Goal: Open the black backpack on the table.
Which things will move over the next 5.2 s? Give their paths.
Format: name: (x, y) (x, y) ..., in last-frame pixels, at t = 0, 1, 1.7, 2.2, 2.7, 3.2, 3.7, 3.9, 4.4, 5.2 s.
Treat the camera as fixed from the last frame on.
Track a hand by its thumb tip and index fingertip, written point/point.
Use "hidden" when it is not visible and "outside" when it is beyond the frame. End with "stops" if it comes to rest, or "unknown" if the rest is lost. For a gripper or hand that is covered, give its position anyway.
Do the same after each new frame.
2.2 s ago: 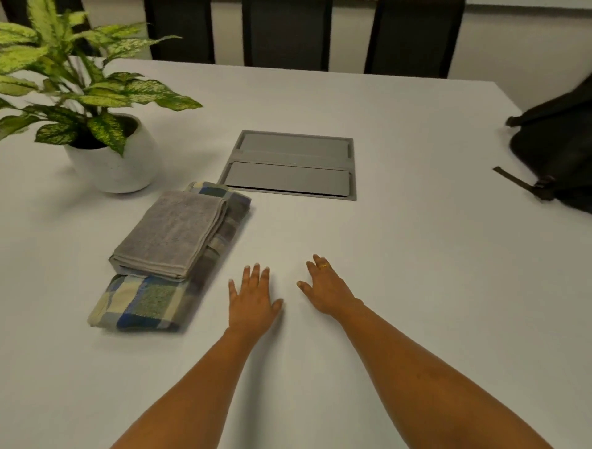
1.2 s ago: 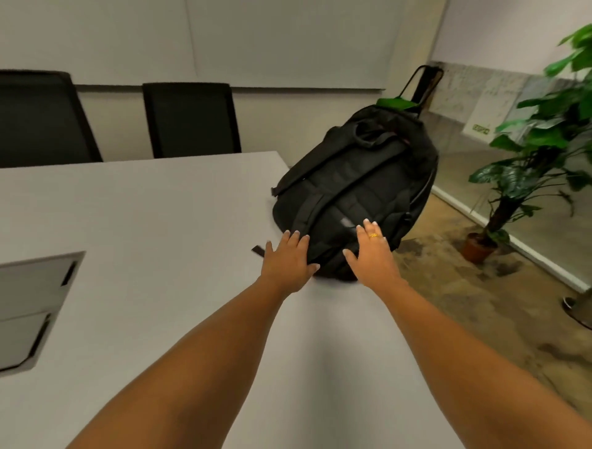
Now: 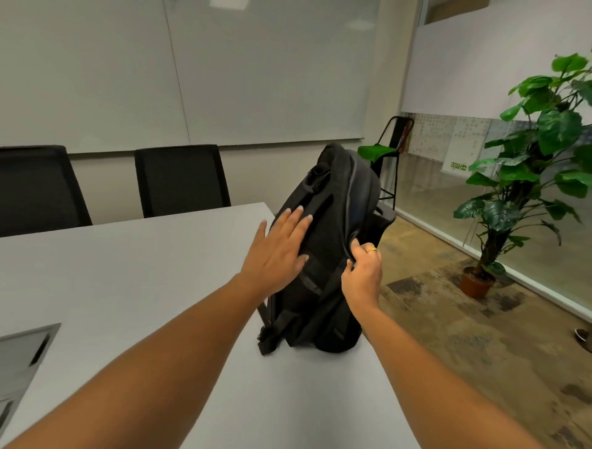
black backpack with orange lining: (326, 250) outside outside outside outside outside outside outside outside outside
left hand: (310, 248)/(310, 208) outside outside outside unknown
right hand: (354, 261)/(354, 238) outside outside outside outside outside outside outside outside outside

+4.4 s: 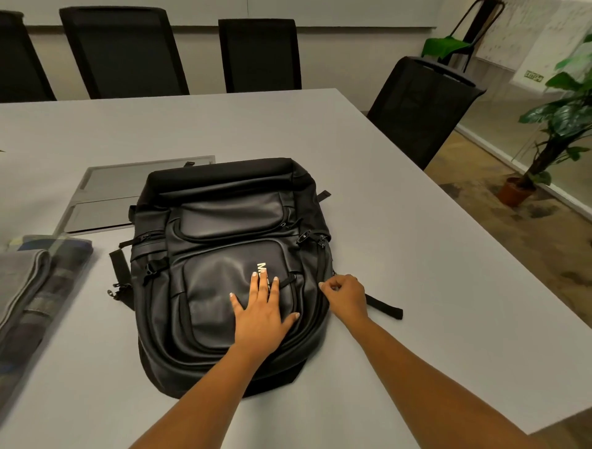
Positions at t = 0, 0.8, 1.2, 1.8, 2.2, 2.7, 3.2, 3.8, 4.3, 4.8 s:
black backpack with orange lining: (231, 264) (232, 267) (232, 269) (231, 263) (231, 261) (228, 264) (229, 268) (229, 276) stops
left hand: (296, 308)/(274, 274) (287, 308)/(275, 281) (286, 308)/(275, 282) (314, 255)/(299, 264) (300, 257)/(299, 263) (299, 258)/(298, 264) (309, 302)/(302, 310) (291, 331)/(283, 359) (288, 355)/(288, 371) (271, 361)/(267, 375)
right hand: (319, 281)/(321, 288) (316, 243)/(324, 239) (323, 239)/(326, 243) (329, 223)/(328, 224) (322, 243)/(322, 244) (316, 312)/(316, 307) (319, 320)/(319, 315) (291, 364)/(294, 360) (303, 324)/(306, 347) (284, 323)/(296, 343)

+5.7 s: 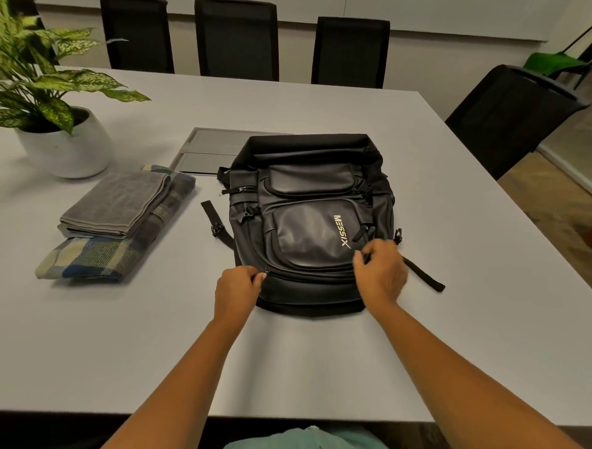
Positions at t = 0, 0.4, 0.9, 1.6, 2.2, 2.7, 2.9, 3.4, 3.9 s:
left hand: (261, 268)/(259, 277) (256, 264)/(253, 272) (239, 237)/(235, 244) (230, 212)/(227, 220) (240, 205)/(234, 197) (293, 284)/(290, 270) (293, 286)/(293, 282) (301, 245)/(299, 237) (281, 136)/(279, 134)
right hand: (359, 250)/(364, 254) (284, 265)/(287, 261) (292, 277)/(300, 274) (261, 250)/(267, 253) (256, 251)/(261, 252) (298, 263)/(297, 262) (318, 267)/(319, 268) (340, 259)/(338, 252) (328, 218)/(338, 175)

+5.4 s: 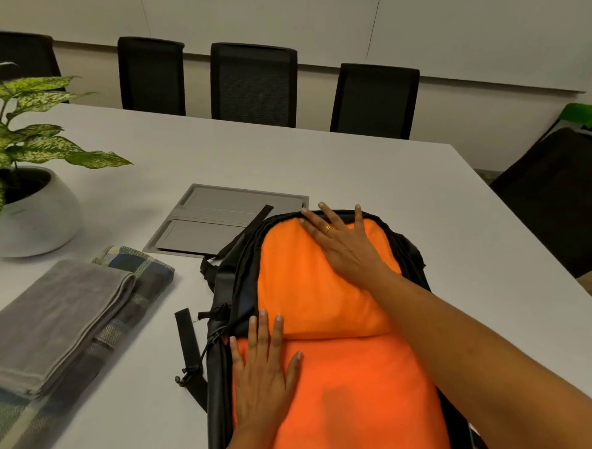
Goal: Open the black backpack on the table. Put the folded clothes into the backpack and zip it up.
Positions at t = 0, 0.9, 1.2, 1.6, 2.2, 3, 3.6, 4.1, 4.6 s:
left hand: (296, 346)/(275, 309) (298, 347)/(279, 311) (295, 348)/(279, 312) (297, 350)/(283, 315) (300, 350)/(286, 312) (297, 340)/(275, 281) (307, 395)/(310, 359) (146, 405)/(121, 364) (43, 436)/(27, 369)
right hand: (327, 239)/(306, 219) (315, 240)/(314, 214) (307, 335)/(289, 292) (307, 305)/(295, 263) (306, 320)/(308, 277) (337, 362)/(359, 321) (309, 402)/(312, 365) (191, 417)/(189, 388) (112, 398)/(117, 380)

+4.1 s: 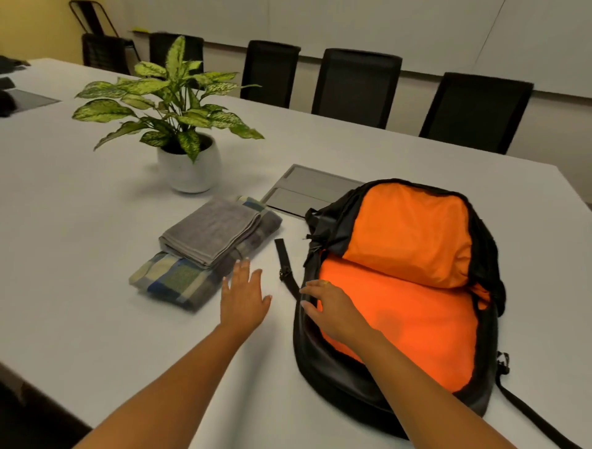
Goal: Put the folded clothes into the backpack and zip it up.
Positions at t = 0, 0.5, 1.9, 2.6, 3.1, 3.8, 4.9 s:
folded gray towel and plaid shirt stack: (209, 245) (211, 243) (210, 256) (219, 270) (219, 271) (221, 271) (224, 262)
left hand: (270, 289)/(258, 261) (204, 294)/(203, 251) (178, 259)/(172, 242) (185, 255)/(163, 248) (190, 255)/(167, 247) (190, 255)/(175, 250) (187, 241)/(192, 228)
right hand: (302, 299)/(299, 286) (251, 279)/(251, 272) (217, 274)/(231, 251) (235, 260)/(253, 245) (233, 260)/(251, 248) (233, 259)/(250, 248) (238, 244)/(237, 231)

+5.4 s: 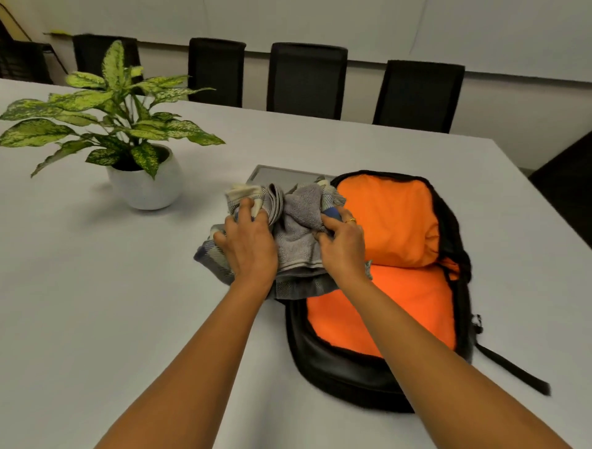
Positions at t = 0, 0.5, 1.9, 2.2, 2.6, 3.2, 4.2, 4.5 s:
black backpack with orange lining: (388, 282) (388, 282) (388, 282) (373, 282) (372, 281) (376, 271) (378, 259) (377, 262)
folded gray towel and plaid shirt stack: (287, 239) (396, 283) (384, 297) stops
left hand: (260, 225)/(259, 206) (369, 268)/(370, 250) (383, 231)/(389, 220) (387, 241)/(383, 218) (387, 236)/(386, 226) (412, 231)/(391, 205) (406, 206)/(401, 195) (404, 244)/(385, 217)
right hand: (321, 230)/(318, 212) (431, 284)/(429, 270) (367, 283)/(377, 264) (371, 281)/(377, 266) (368, 283)/(376, 271) (369, 286)/(377, 269) (370, 282)/(377, 274) (372, 288)/(378, 271)

